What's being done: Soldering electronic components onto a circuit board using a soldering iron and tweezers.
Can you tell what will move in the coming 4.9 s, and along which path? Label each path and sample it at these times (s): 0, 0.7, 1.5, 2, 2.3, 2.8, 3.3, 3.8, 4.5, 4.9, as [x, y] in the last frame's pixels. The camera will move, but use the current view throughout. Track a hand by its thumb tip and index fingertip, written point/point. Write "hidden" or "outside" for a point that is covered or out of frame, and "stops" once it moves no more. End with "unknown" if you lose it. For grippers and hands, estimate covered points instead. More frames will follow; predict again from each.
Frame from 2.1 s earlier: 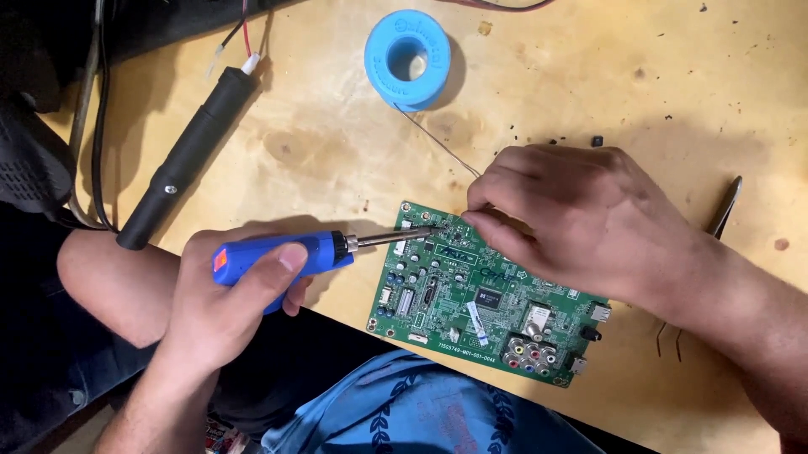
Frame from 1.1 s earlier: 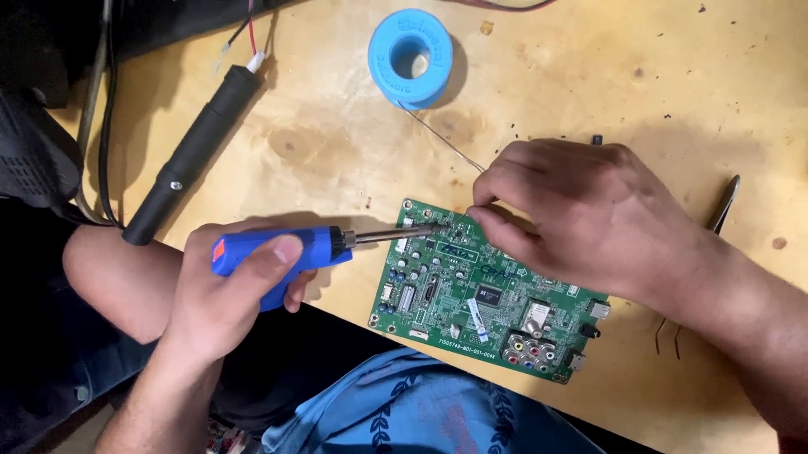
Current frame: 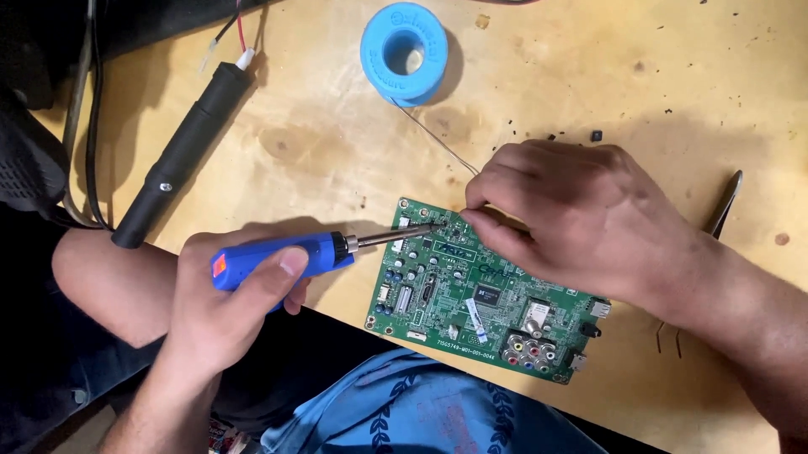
blue soldering iron: [314, 251] [297, 253] [312, 252] [311, 251] [301, 248] [314, 245] [307, 244] [227, 253] [217, 352] [272, 284]
thin solder wire: [451, 150] [454, 146] [451, 150] [453, 149] [457, 147] [456, 146] [456, 148] [461, 144] [478, 148] [481, 129]
left hand: [301, 249]/[326, 240] [276, 248]/[304, 261] [297, 249]/[322, 260] [299, 249]/[322, 264] [282, 240]/[289, 287] [299, 237]/[317, 275] [289, 236]/[297, 283] [180, 243]/[252, 311] [181, 342]/[238, 338] [271, 272]/[266, 314]
right hand: [473, 202]/[485, 211] [477, 199]/[491, 208] [471, 198]/[484, 212] [471, 198]/[485, 207] [481, 190]/[491, 204] [478, 190]/[489, 206] [483, 190]/[492, 205] [481, 200]/[492, 203] [485, 203]/[491, 203] [502, 173]/[498, 169]

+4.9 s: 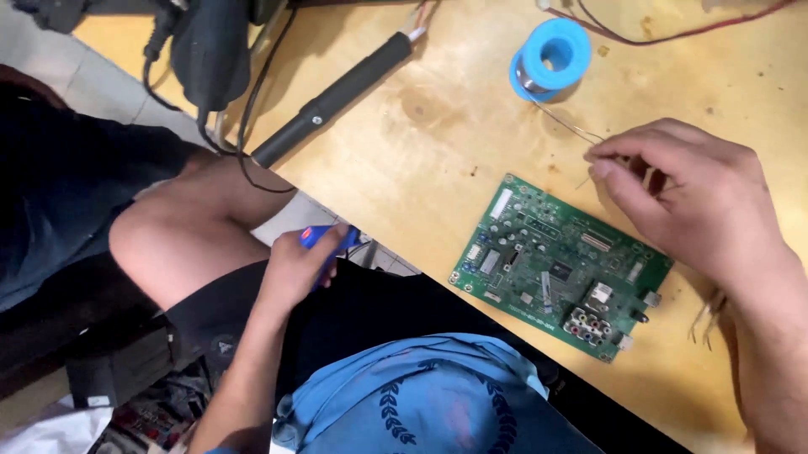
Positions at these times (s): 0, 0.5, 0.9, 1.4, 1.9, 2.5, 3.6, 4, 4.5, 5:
blue soldering iron: [341, 238] [219, 320] [312, 189] [348, 163] [348, 161] [344, 170] [425, 188] stops
metal tweezers: [712, 308] [712, 308] [776, 281] [775, 91] [704, 147] [677, 193] [674, 192] [668, 194] [663, 195] [659, 196]
thin solder wire: [578, 130] [577, 153] stops
left hand: [343, 227]/[329, 265] [167, 315]/[203, 312] [270, 182]/[333, 237] [317, 150]/[363, 220] [304, 155]/[374, 207] [306, 163]/[364, 207] [422, 181]/[414, 208] [418, 174]/[420, 194] [414, 178]/[421, 178] [419, 178]/[421, 197]
right hand: [600, 162]/[597, 158] [719, 245]/[755, 284] [752, 309]/[764, 301] [701, 170]/[690, 151] [630, 206]/[657, 183] [588, 235]/[629, 209] [580, 235]/[628, 205] [571, 235]/[621, 205] stops

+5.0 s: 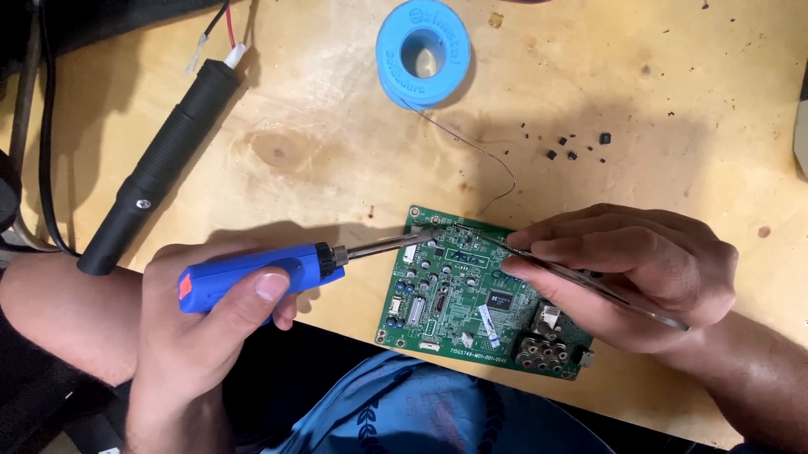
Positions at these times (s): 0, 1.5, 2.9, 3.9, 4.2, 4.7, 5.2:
blue soldering iron: [300, 266] [322, 254] [301, 231] [305, 234] [304, 233] [307, 235] [316, 237]
left hand: [281, 274]/[307, 273] [307, 259]/[310, 274] [274, 215]/[288, 257] [278, 220]/[293, 274] [279, 221]/[291, 267] [282, 222]/[294, 271] [296, 225]/[298, 280]
right hand: [497, 278]/[542, 249] [485, 277]/[526, 245] [487, 275]/[530, 248] [488, 285]/[531, 248] [485, 283]/[531, 247] [493, 278]/[536, 246] [496, 274]/[540, 241]

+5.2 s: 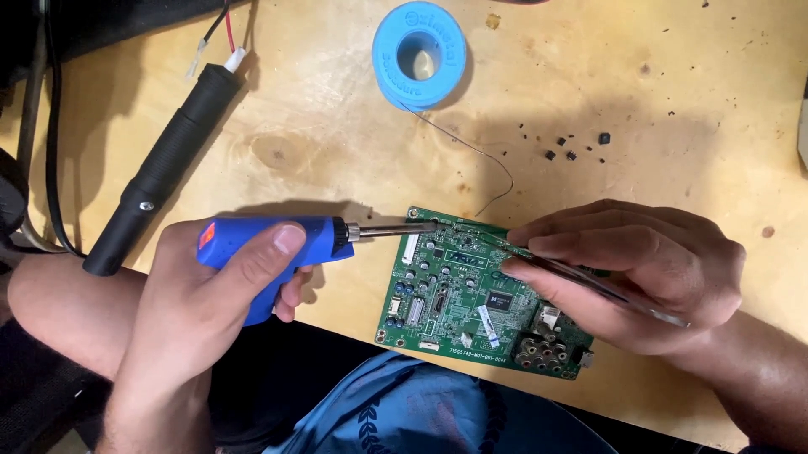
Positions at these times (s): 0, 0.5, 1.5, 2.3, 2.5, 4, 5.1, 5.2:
blue soldering iron: [317, 238] [313, 236] [306, 239] [297, 249] stops
metal tweezers: [577, 275] [575, 272] [579, 245] [612, 235] [600, 235] [592, 243] [580, 208] [582, 206]
left hand: [297, 226]/[299, 281] [288, 222]/[291, 277] [280, 227]/[294, 279] [272, 243]/[284, 308] [275, 249]/[292, 300] stops
right hand: [495, 274]/[538, 242] [495, 278]/[538, 243] [519, 263]/[552, 227] [542, 251]/[566, 214] [532, 248]/[550, 219] [521, 254]/[546, 229] [522, 244]/[543, 214] [522, 242]/[546, 216]

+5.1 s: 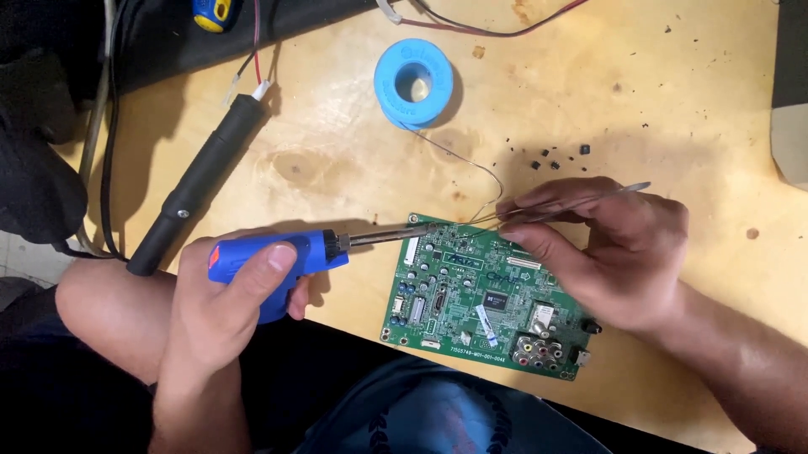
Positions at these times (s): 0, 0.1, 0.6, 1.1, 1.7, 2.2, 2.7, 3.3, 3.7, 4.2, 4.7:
blue soldering iron: [311, 250] [309, 249] [318, 254] [326, 251] [324, 250] [327, 249] stops
metal tweezers: [555, 207] [557, 205] [557, 216] [559, 223] [566, 230] [565, 231] [565, 229] [567, 226] [566, 220] [568, 221] [576, 224]
left hand: [290, 245]/[303, 298] [289, 245]/[306, 294] [303, 252]/[325, 282] [315, 249]/[319, 284] [311, 248]/[311, 280] [314, 247]/[319, 282] [318, 247]/[326, 269] [318, 247]/[325, 277] [316, 245]/[325, 282] [318, 244]/[327, 278] [315, 242]/[319, 278]
right hand: [506, 240]/[523, 213] [506, 239]/[526, 215] [502, 249]/[526, 213] [501, 249]/[521, 228] [510, 251]/[541, 217] [507, 252]/[539, 222] [507, 252]/[537, 221] [508, 253]/[540, 216] [507, 246]/[537, 214] [512, 244]/[545, 214] [512, 250]/[544, 216]

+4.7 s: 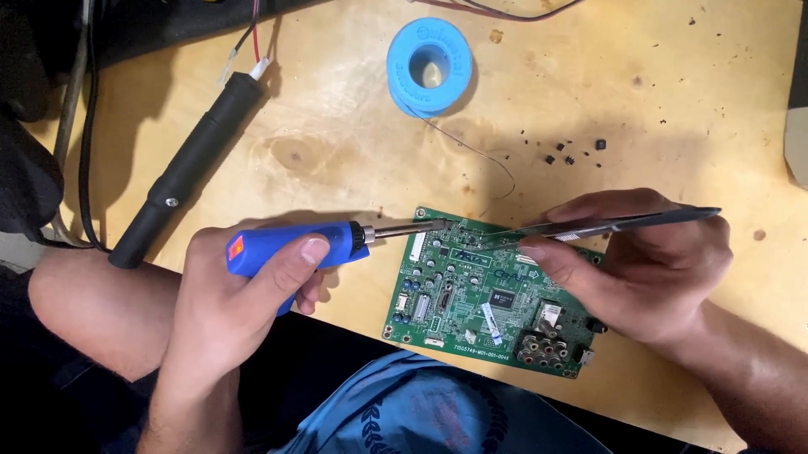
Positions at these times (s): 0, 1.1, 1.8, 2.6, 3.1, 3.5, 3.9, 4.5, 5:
metal tweezers: [593, 226] [589, 219] [605, 217] [597, 221] [592, 221] [591, 221] [590, 221] [590, 220] [594, 262]
right hand: [524, 250]/[560, 216] [522, 244]/[561, 215] [539, 233]/[566, 205] [532, 236]/[563, 210] [529, 237]/[557, 211] [527, 238]/[559, 224] [528, 238]/[556, 218] [528, 235]/[554, 219] [518, 266]/[543, 241]

